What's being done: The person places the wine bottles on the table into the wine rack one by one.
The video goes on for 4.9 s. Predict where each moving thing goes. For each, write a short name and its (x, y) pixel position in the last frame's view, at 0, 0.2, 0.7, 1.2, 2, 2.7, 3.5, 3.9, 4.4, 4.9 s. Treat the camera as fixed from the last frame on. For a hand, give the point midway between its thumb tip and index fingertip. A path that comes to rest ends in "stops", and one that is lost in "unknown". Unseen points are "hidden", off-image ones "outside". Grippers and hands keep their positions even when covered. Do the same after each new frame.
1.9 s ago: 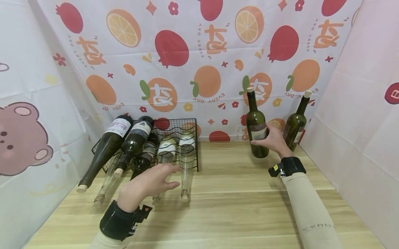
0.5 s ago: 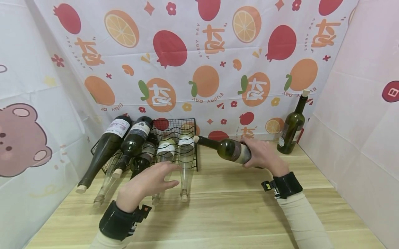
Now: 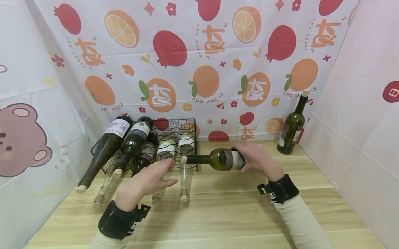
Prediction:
green wine bottle with blue, cream and brown label: (223, 160) (221, 161) (215, 169) (211, 174) (207, 177) (208, 175) (206, 170) (207, 168) (201, 161) (194, 152)
left hand: (166, 175) (165, 173) (167, 174) (173, 181) (177, 188) (179, 185) (174, 179) (171, 178) (165, 172) (158, 167)
right hand: (226, 162) (224, 163) (219, 169) (215, 173) (212, 176) (213, 175) (217, 167) (225, 163) (231, 163) (232, 167)

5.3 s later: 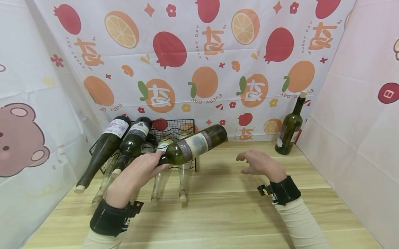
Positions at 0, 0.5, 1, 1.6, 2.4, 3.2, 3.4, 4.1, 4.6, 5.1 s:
green wine bottle with blue, cream and brown label: (190, 147) (179, 139) (170, 134) (161, 136) (157, 138) stops
left hand: (153, 165) (145, 160) (140, 157) (136, 159) (137, 160) (140, 156) (140, 157) (141, 159) stops

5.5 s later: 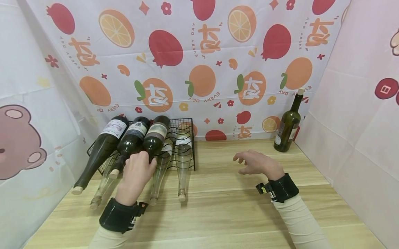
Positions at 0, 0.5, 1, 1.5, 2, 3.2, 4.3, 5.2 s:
green wine bottle with cream and brown label: (289, 124) (289, 124) (289, 124) (289, 124) (289, 123) (289, 123) (258, 130) (240, 151)
left hand: (139, 162) (139, 162) (139, 163) (140, 163) (140, 157) (138, 155) (139, 152) (155, 156)
right hand: (226, 168) (226, 169) (228, 168) (248, 150) (273, 139) (277, 133) (252, 141) (242, 162)

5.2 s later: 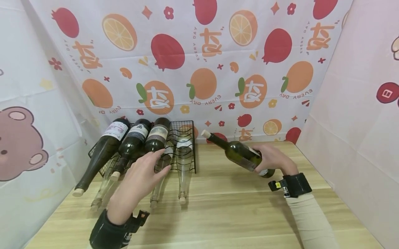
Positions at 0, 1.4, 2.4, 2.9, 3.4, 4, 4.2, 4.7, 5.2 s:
green wine bottle with cream and brown label: (241, 154) (216, 181) (217, 183) (215, 175) (208, 162) (198, 149) (195, 143) (185, 137) (177, 136)
left hand: (157, 159) (179, 189) (187, 194) (182, 187) (171, 178) (162, 168) (161, 164) (155, 160) (150, 156)
right hand: (243, 165) (224, 181) (223, 183) (226, 170) (237, 168) (234, 172) stops

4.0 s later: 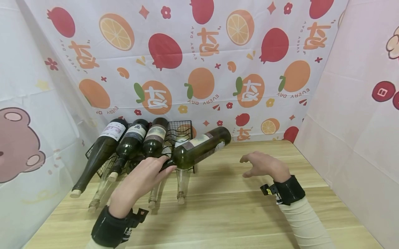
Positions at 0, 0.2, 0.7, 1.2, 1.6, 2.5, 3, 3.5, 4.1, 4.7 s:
green wine bottle with cream and brown label: (196, 149) (193, 143) (183, 137) (175, 136) (173, 139) (174, 141) (179, 141) stops
left hand: (160, 168) (159, 164) (153, 161) (148, 157) (149, 160) (154, 166) (165, 169) stops

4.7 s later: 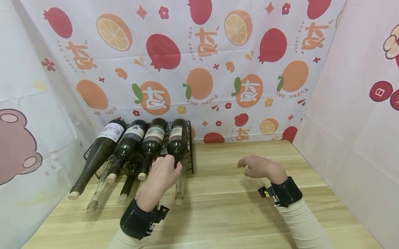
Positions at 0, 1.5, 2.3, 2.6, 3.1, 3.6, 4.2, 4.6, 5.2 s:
left hand: (165, 168) (166, 167) (167, 163) (166, 164) (165, 165) (165, 164) (166, 164) (167, 158) (167, 159)

